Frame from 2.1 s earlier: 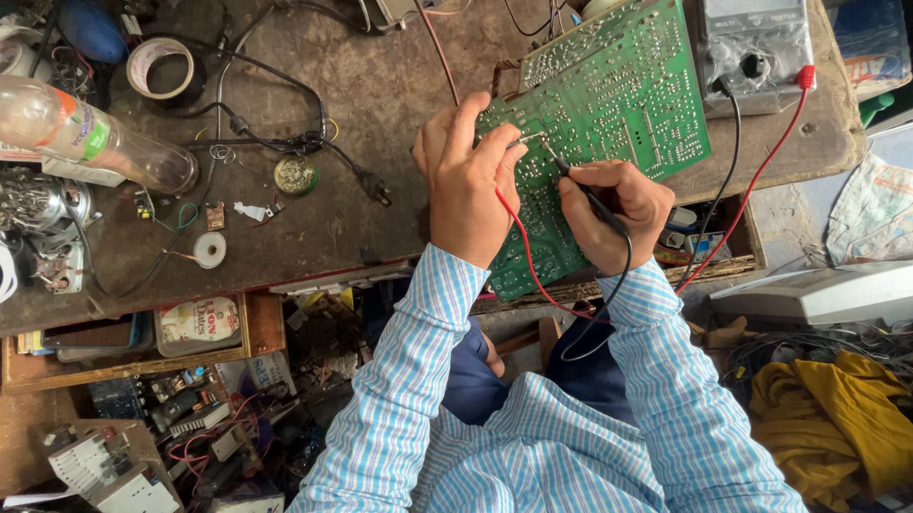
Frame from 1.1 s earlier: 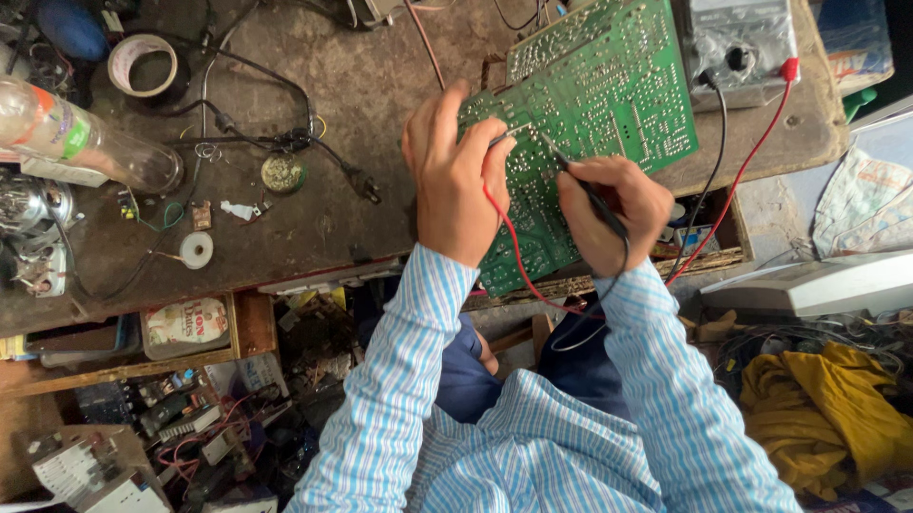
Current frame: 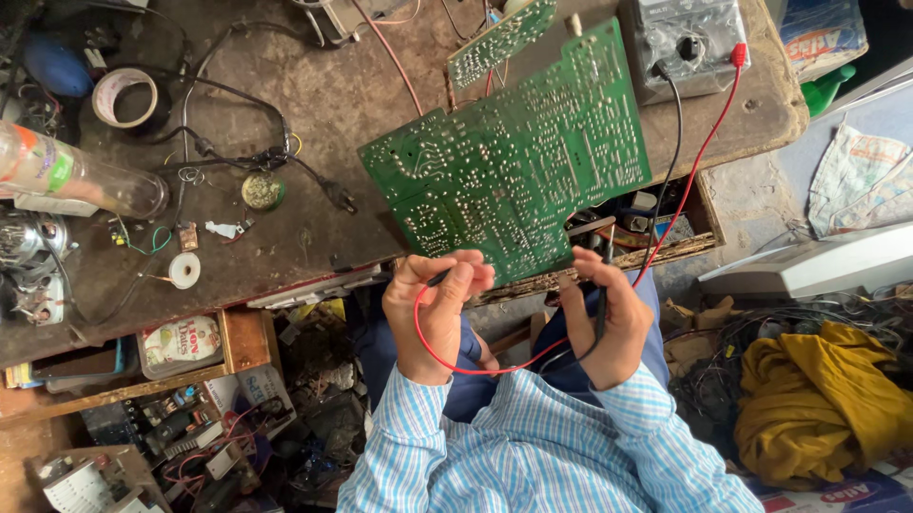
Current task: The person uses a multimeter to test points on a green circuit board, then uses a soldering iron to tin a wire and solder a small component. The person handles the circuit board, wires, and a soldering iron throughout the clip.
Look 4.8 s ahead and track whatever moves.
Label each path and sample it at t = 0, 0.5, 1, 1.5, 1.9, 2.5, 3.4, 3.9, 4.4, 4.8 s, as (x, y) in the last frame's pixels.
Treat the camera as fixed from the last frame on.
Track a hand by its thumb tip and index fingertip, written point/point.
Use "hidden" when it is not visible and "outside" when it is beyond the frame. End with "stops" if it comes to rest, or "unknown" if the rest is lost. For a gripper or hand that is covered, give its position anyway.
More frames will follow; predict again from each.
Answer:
large green circuit board: (514, 164) (499, 177) (497, 172) (518, 160) (527, 156) (532, 160) stops
test probe with red lead: (442, 276) (515, 304) (505, 282) (475, 153) (502, 139) (546, 121) (551, 92) stops
black test probe: (602, 296) (579, 308) (570, 288) (670, 206) (687, 197) (684, 209) (631, 136) (638, 128) (624, 135) (622, 134)
left hand: (461, 268)/(452, 265) (531, 316)/(524, 289) (518, 285)/(514, 264) (484, 157)/(479, 138) (507, 145)/(502, 124) (554, 130)/(550, 107) (557, 96)/(552, 83) stops
right hand: (566, 279)/(580, 264) (546, 303)/(546, 299) (537, 279)/(537, 268) (645, 182)/(647, 180) (649, 185)/(664, 171) (650, 190)/(663, 176) (608, 126)/(623, 110) (609, 120)/(619, 104) (596, 131)/(602, 115) (593, 130)/(597, 113)

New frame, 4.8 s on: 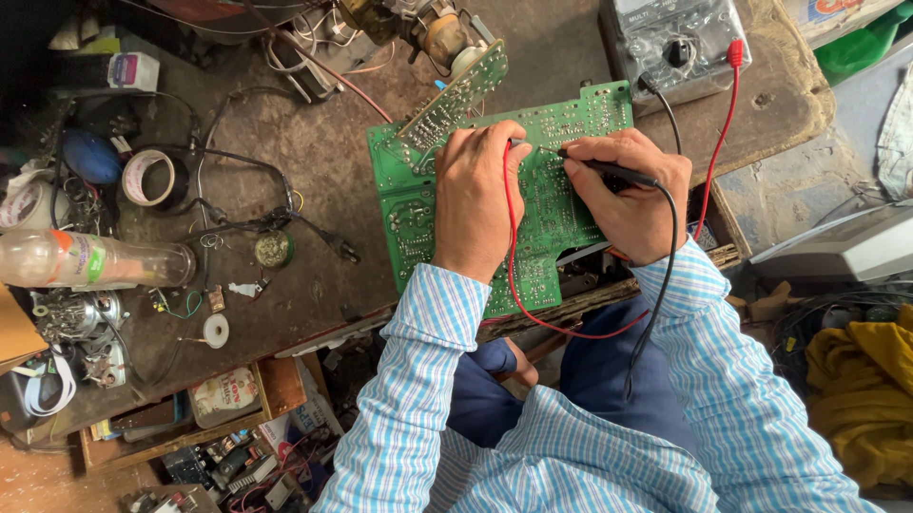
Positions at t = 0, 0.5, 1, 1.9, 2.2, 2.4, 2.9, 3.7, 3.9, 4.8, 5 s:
black test probe: (605, 167) (606, 166) (616, 164) (609, 168) (607, 166) (606, 166) (581, 142) (603, 172) (598, 177) (587, 184) (587, 184)
left hand: (524, 145)/(517, 133) (525, 147)/(518, 136) (522, 141)/(515, 131) (523, 147)/(518, 134) (525, 147)/(517, 135) (520, 152)/(517, 136) (536, 138)/(519, 119) (513, 146)/(505, 136) (510, 151)/(507, 134) (514, 158)/(510, 144) (513, 159)/(509, 145)
right hand: (574, 165)/(575, 148) (574, 165)/(575, 149) (579, 166)/(580, 150) (576, 170)/(578, 155) (574, 166)/(578, 153) (573, 165)/(577, 152) (588, 153)/(574, 141) (572, 174)/(574, 158) (565, 177)/(567, 164) (555, 185)/(553, 170) (555, 183)/(555, 169)

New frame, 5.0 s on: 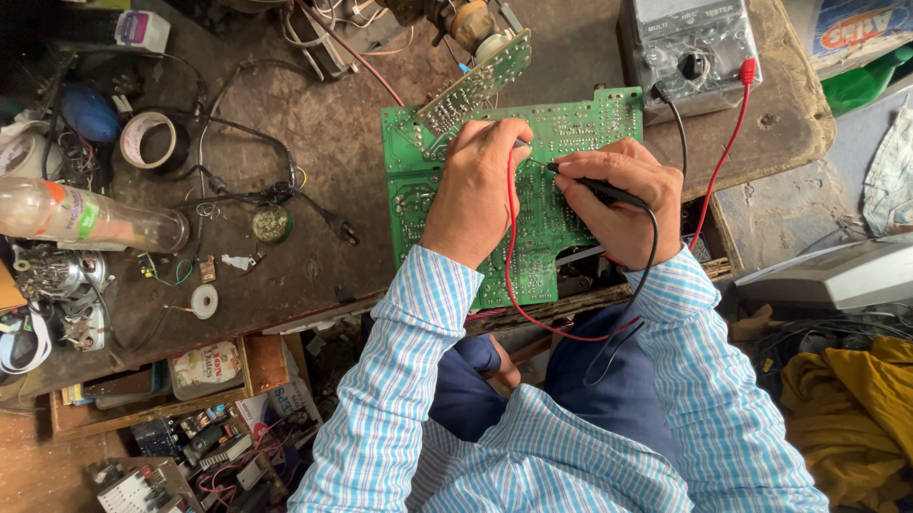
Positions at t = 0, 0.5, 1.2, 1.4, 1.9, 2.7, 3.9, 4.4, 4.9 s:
test probe with red lead: (519, 143) (502, 142) (500, 142) (499, 144) (495, 143) (494, 146) (480, 292) (571, 413) hidden
black test probe: (596, 184) (603, 182) (587, 189) (585, 189) (587, 186) (578, 193) (599, 268) hidden hidden
left hand: (525, 152)/(523, 138) (505, 147)/(503, 130) (505, 147)/(501, 134) (504, 148)/(501, 135) (500, 150)/(494, 133) (498, 150)/(496, 138) (493, 285)/(492, 260) (563, 416)/(573, 388) (475, 426)/(475, 419)
right hand: (564, 181)/(566, 166) (569, 181)/(572, 164) (553, 193)/(551, 172) (552, 190)/(550, 169) (559, 186)/(556, 164) (548, 196)/(544, 172) (572, 281)/(559, 256) (749, 442)/(746, 416) unknown

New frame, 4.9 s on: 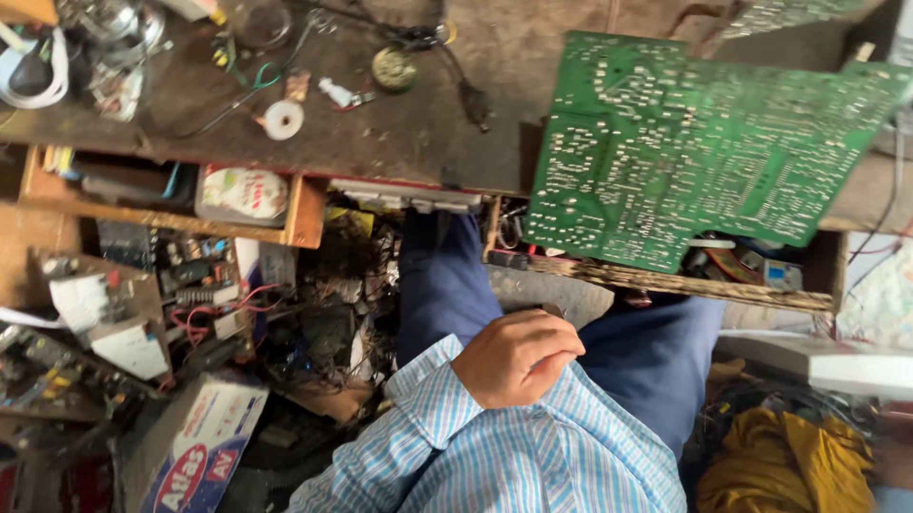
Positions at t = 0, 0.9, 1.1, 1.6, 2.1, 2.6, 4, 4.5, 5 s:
large green circuit board: (692, 154) (692, 154) (692, 154) (693, 155) (696, 116) (686, 115) stops
yellow-handled soldering iron: hidden hidden hidden hidden hidden hidden (743, 419) outside outside
short thin red wire: hidden hidden hidden hidden (369, 111) hidden hidden hidden (550, 277)
left hand: (569, 355)/(574, 348) (341, 78)/(335, 83) (356, 69)/(351, 73) (366, 71)/(362, 69) (348, 59)/(347, 62) (362, 80)/(343, 63) (586, 272)/(591, 271) (581, 271)/(587, 269) (545, 277)/(550, 275)

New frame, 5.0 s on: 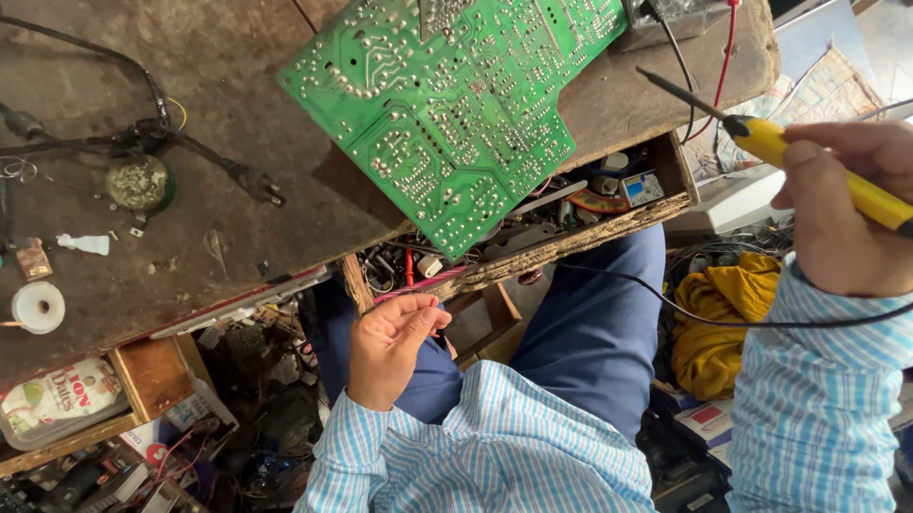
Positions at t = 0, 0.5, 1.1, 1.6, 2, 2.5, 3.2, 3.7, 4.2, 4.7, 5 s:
yellow-handled soldering iron: (763, 140) (724, 122) (722, 79) (739, 310) (668, 334) (643, 403) (612, 396) (620, 395) (607, 397) stops
short thin red wire: (437, 306) (435, 303) (435, 304) (465, 295) (500, 285) (496, 300) (497, 308) stops
left hand: (431, 311)/(437, 302) (432, 311)/(438, 303) (432, 313)/(438, 304) (462, 310)/(464, 300) (498, 291)/(496, 283) (490, 309)/(487, 298) stops
right hand: (806, 147)/(801, 143) (762, 117)/(750, 121) (750, 60)/(740, 60) (848, 332)/(774, 308) (718, 343)/(683, 335) (664, 433)/(680, 409) (629, 426)/(646, 402) (635, 419)/(652, 398) (625, 421)/(642, 401) stops

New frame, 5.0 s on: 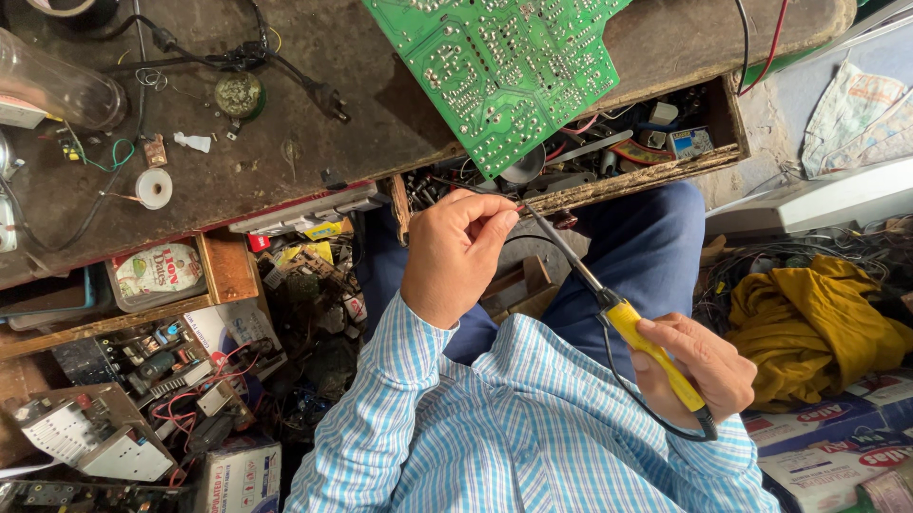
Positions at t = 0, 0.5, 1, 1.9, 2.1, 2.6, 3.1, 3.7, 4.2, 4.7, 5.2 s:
yellow-handled soldering iron: (619, 313) (619, 313) (621, 312) (626, 314) (625, 313) (620, 314) (676, 283) (706, 287) (696, 290) (668, 270) (523, 238)
short thin red wire: (518, 208) (519, 208) (519, 208) (515, 208) (519, 208) (519, 206) (520, 207) (523, 210) (509, 216) (396, 235) (299, 264)
left hand: (512, 213)/(513, 208) (513, 213)/(512, 209) (515, 213)/(514, 209) (513, 214)/(510, 211) (516, 217)/(513, 213) (517, 216)/(515, 212) (513, 213)/(512, 210) (514, 216)/(511, 213) (501, 224)/(499, 220) (391, 241)/(385, 242) (298, 272)/(298, 269)
right hand: (634, 339)/(653, 315) (636, 338)/(652, 313) (637, 338)/(653, 313) (643, 340)/(659, 317) (641, 337)/(656, 316) (638, 338)/(654, 315) (711, 306)/(688, 284) (721, 289)/(702, 287) (718, 293)/(698, 290) (719, 288)/(690, 276) (551, 248)/(549, 229)

